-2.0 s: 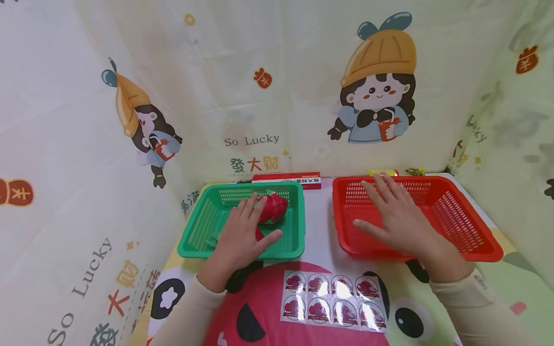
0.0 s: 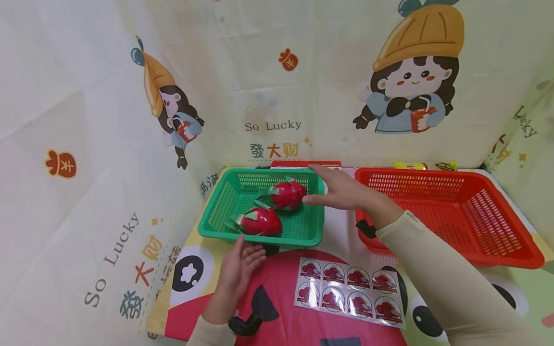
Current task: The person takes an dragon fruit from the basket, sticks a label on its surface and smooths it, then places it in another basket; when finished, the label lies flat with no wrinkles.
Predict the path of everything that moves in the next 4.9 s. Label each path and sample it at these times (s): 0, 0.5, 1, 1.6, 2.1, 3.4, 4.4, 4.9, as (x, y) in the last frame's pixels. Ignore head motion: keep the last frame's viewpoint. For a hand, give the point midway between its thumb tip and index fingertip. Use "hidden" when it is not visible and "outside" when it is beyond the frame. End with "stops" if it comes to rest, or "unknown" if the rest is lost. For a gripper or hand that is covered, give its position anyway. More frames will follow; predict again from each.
red dragon fruit with green leaves: (287, 195) (287, 195) (283, 196) (281, 196) (281, 196) (277, 197) (276, 195) (279, 188)
right hand: (305, 184) (291, 183) (282, 184) (281, 191) (282, 192) (280, 201) (279, 198) (281, 188)

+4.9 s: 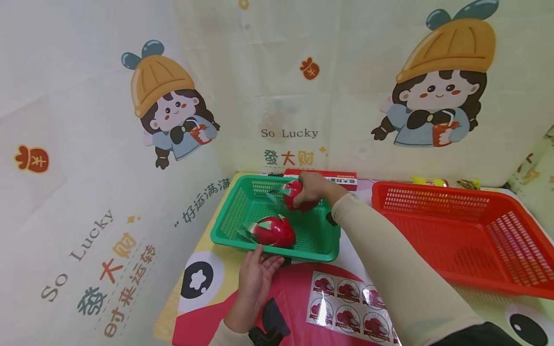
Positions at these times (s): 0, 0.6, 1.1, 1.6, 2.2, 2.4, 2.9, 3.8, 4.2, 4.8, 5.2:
red dragon fruit with green leaves: (295, 195) (306, 187) (319, 185) (333, 196) (357, 225) (362, 237) (371, 286) (368, 344) outside (367, 343) (363, 337)
left hand: (263, 245) (262, 244) (263, 244) (263, 243) (263, 242) (263, 241) (264, 240) (269, 248) (276, 251) (282, 254) (282, 254)
right hand: (296, 196) (307, 187) (321, 184) (339, 195) (361, 228) (366, 243) (373, 295) outside outside outside (365, 340)

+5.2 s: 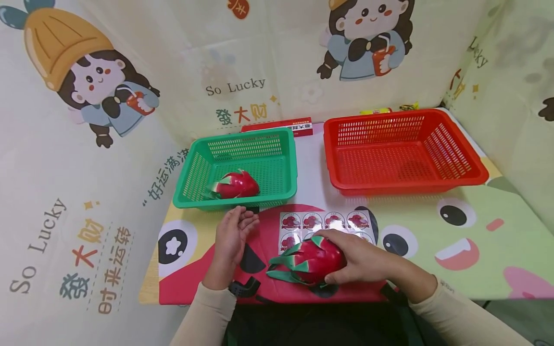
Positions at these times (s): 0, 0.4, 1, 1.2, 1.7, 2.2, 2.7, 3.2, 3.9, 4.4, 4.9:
round dragon fruit sticker: (291, 221) (291, 221) (291, 221) (291, 221) (291, 221) (291, 221) (291, 221) (291, 221) (291, 217) (285, 210) (278, 202)
left hand: (242, 209) (244, 208) (246, 209) (247, 209) (252, 209) (275, 218) (291, 227) (291, 225) (286, 223) (281, 212) (273, 201)
right hand: (320, 261) (319, 256) (319, 255) (318, 252) (318, 247) (320, 247) (320, 253) (324, 250) (323, 251) (323, 250) (324, 246)

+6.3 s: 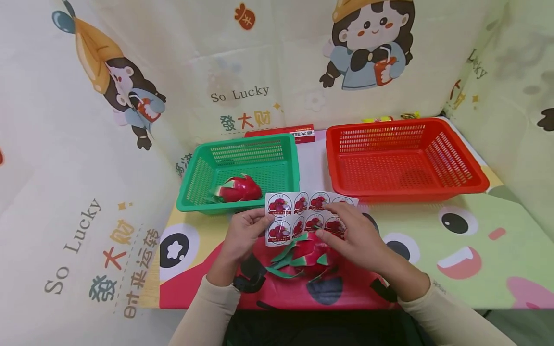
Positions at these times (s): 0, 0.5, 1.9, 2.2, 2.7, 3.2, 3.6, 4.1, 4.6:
white sheet of round fruit stickers: (307, 213) (294, 212) (289, 216) (287, 216) (287, 215) (289, 211) (292, 210) stops
round dragon fruit sticker: (279, 205) (284, 201) (282, 203) (282, 202) (281, 201) (283, 197) (283, 196) (284, 194) (286, 191)
right hand: (320, 225) (286, 215) (282, 218) (282, 218) (283, 218) (285, 210) (287, 206) (289, 206) (292, 201)

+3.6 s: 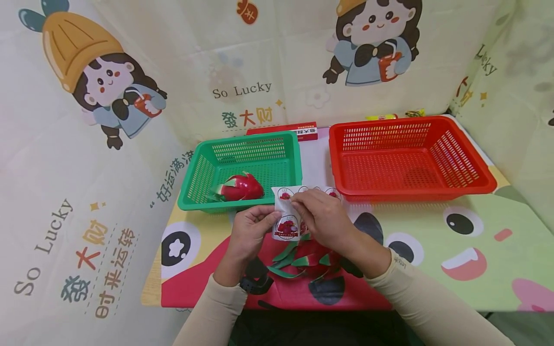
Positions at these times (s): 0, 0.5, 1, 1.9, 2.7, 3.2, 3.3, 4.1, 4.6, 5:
white sheet of round fruit stickers: (296, 214) (296, 216) (298, 215) (303, 211) (304, 214) (311, 222) (327, 227) stops
round dragon fruit sticker: (286, 196) (286, 194) (289, 191) (297, 185) (318, 188) (322, 195) (322, 195) (316, 202) (313, 201) (314, 197)
left hand: (278, 212) (278, 212) (275, 211) (269, 209) (262, 215) (259, 215) (256, 212) (312, 206) stops
right hand: (289, 207) (292, 207) (295, 201) (309, 187) (332, 191) (336, 196) (336, 196) (328, 204) (320, 212) (313, 218)

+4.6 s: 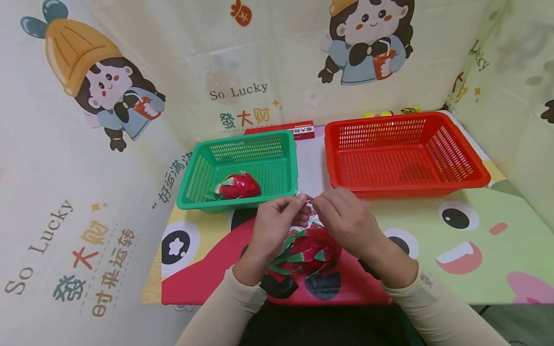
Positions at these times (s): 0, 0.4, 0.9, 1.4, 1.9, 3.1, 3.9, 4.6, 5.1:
round dragon fruit sticker: (306, 198) (308, 193) (308, 198) (315, 203) (320, 214) (322, 231) stops
left hand: (307, 201) (305, 203) (304, 206) (311, 212) (314, 222) (317, 237) (318, 242) (317, 243) (314, 239)
right hand: (313, 209) (307, 214) (326, 193) (326, 204) (330, 217) (333, 234) stops

